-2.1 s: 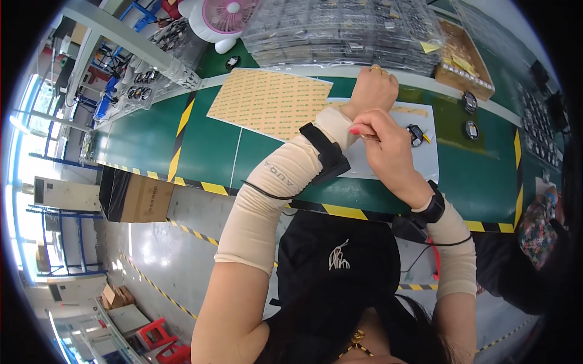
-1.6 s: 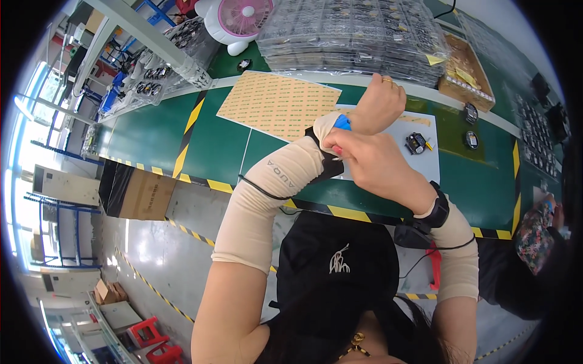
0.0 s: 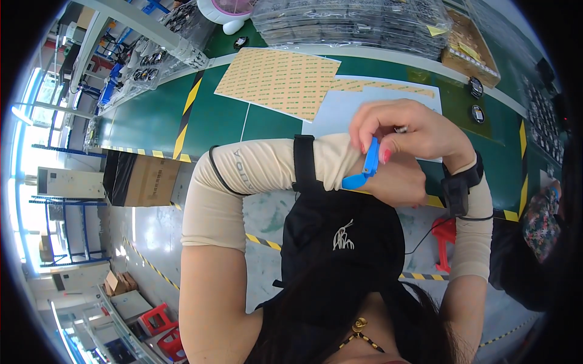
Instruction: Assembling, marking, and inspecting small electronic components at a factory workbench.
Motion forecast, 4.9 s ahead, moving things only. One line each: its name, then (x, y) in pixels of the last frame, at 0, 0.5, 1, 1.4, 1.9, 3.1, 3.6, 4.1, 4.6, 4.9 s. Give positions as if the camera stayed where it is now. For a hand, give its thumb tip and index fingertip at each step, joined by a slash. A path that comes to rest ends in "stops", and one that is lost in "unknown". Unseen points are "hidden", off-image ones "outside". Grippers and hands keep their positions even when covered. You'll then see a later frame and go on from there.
round black watch module with battery flap: (421, 116) (421, 116) (421, 116) (421, 116) (421, 116) (421, 116) (421, 116) (421, 116) (398, 106) (389, 95)
metal tweezers: (400, 129) (399, 99) (327, 89) (279, 88) (291, 105) hidden hidden hidden (416, 112) (407, 100)
left hand: (407, 195)/(404, 190) (394, 82)/(391, 78) (369, 57)/(369, 48) (379, 57)/(375, 49) (365, 12)/(348, 16) (327, 6)/(315, 9) (366, 47)/(358, 48) (390, 103)/(389, 101) (387, 98)/(386, 88) (380, 86)/(383, 82)
right hand: (381, 158)/(371, 150) (365, 111)/(364, 92) (334, 87)/(336, 75) (294, 86)/(303, 70) (286, 110)/(304, 89) (229, 172)/(225, 157) (337, 148)/(331, 138) (441, 117)/(445, 105) (411, 118)/(412, 106) (399, 93)/(398, 87)

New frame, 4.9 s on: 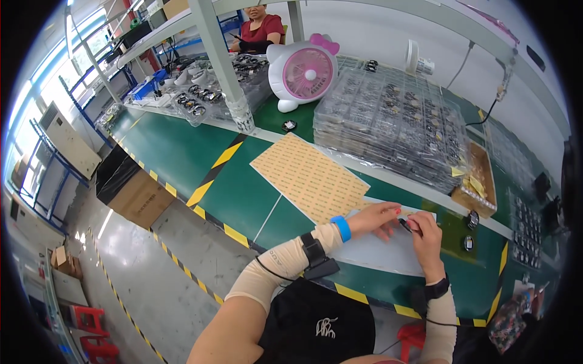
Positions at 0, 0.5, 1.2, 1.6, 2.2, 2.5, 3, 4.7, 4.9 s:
round black watch module with battery flap: (404, 225) (399, 230) (389, 205) (377, 195) (374, 196) (373, 192) (374, 194) (382, 214) (382, 214)
metal tweezers: (416, 230) (413, 246) (415, 237) (420, 230) (422, 229) (419, 223) (410, 217) (411, 225) (411, 224)
left hand: (398, 213)/(399, 208) (398, 218)/(402, 229) (383, 195)/(391, 197) (381, 204)/(384, 192) (369, 183)/(378, 189) (364, 178)/(374, 184) (364, 177)/(378, 189) (384, 200)/(389, 209) (384, 198)/(388, 210)
right hand: (412, 223)/(413, 218) (410, 229)/(411, 226) (434, 214)/(418, 223) (438, 212)/(423, 221) (442, 217)/(421, 221) (427, 214)/(416, 215) (405, 208)/(401, 207) (405, 221)/(401, 216) (407, 218)/(401, 215)

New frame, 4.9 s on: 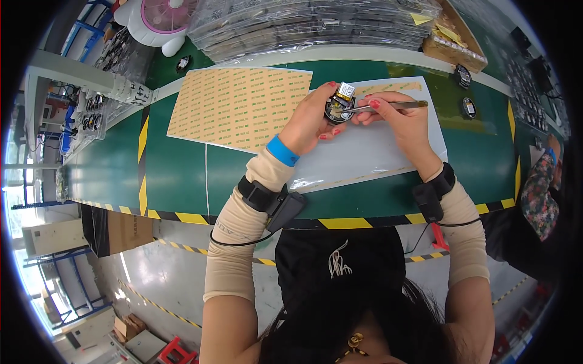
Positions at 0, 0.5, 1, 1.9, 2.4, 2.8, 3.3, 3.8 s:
round black watch module with battery flap: (339, 108) (338, 109) (354, 115) (348, 110) (341, 99) (340, 98) (348, 98) (360, 105)
metal tweezers: (387, 106) (484, 58) (374, 112) (383, 126) (377, 132) (375, 129) (381, 105) hidden
left hand: (333, 85)/(347, 98) (332, 85)/(355, 91) (347, 95)/(365, 96) (346, 101)/(349, 96) (335, 90)/(341, 84) (337, 90)/(337, 84) (348, 101)/(344, 82) (347, 108)/(356, 95)
right hand: (377, 100)/(367, 98) (480, 45)/(476, 38) (374, 106)/(355, 93) (374, 111)/(368, 98) (368, 112)/(361, 102) (361, 108)/(359, 99) (362, 109)/(362, 92) (360, 112)/(365, 103)

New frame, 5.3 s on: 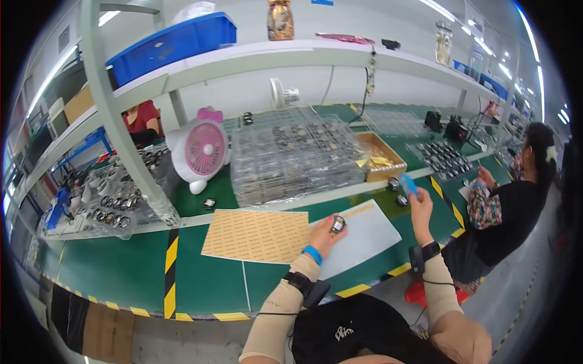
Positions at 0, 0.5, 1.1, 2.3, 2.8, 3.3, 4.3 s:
round black watch module with battery flap: (337, 224) (340, 227) (338, 227) (318, 243) (338, 232) (324, 231) (267, 127)
metal tweezers: hidden (323, 63) (309, 69) hidden hidden (443, 268) hidden
blue anti-static wrist strap: (408, 186) (310, 15) (297, 31) hidden hidden hidden hidden
left hand: (330, 216)/(338, 216) (334, 219)/(341, 218) (334, 221)/(341, 218) (311, 235)/(321, 236) (337, 227)/(342, 228) (323, 226)/(327, 225) (275, 124)/(275, 127)
right hand: (411, 195)/(415, 190) (312, 32)/(315, 27) (292, 49)/(291, 43) (405, 105)/(391, 118) (473, 215)/(468, 221) (442, 276)/(440, 283) (509, 342)/(503, 345)

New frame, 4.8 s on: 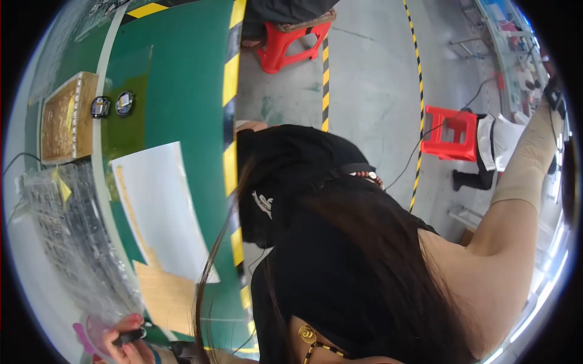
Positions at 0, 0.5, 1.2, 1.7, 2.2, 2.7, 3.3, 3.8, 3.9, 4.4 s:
round black watch module with battery flap: (129, 337) (261, 314) (272, 173) (155, 216) (147, 214) (153, 213) (110, 138) (127, 105) (109, 100) (106, 110)
round black watch module: (125, 103) (125, 103) (125, 103) (125, 103) (125, 103) (125, 103) (129, 103) (132, 103) (113, 97) (109, 108)
metal tweezers: hidden hidden (268, 80) (106, 156) (152, 190) (164, 192) hidden hidden hidden hidden
left hand: (125, 336)/(111, 312) (243, 320)/(231, 302) (262, 164)/(261, 146) (146, 214)/(143, 197) (147, 209)/(142, 196) (151, 223)/(149, 199) (149, 209)/(145, 186) (153, 204)/(150, 184) stops

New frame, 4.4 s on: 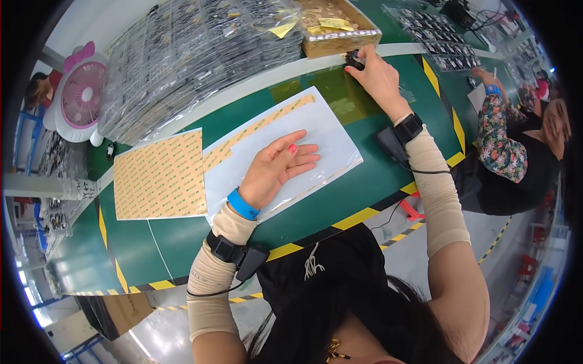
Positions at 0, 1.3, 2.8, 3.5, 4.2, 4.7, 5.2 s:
round black watch module with battery flap: (355, 59) hidden (409, 63) stops
round black watch module: (355, 62) hidden (408, 65) stops
round black watch module: (354, 64) hidden (407, 67) stops
clear plastic tray: (196, 56) (196, 56) (196, 56) (205, 5) (283, 80) (437, 63) outside
left hand: (294, 146)/(307, 134) (289, 141)/(296, 127) (185, 132)/(180, 101) (157, 18)/(155, 15) (164, 148)/(171, 152) (311, 142)/(328, 113) (284, 199)/(294, 168)
right hand: (349, 68)/(366, 55) (386, 95)/(391, 96) (342, 17)/(343, 13) (325, 83)/(322, 79) (416, 42)/(361, 46) (543, 143)/(549, 104) (517, 64)/(521, 49)

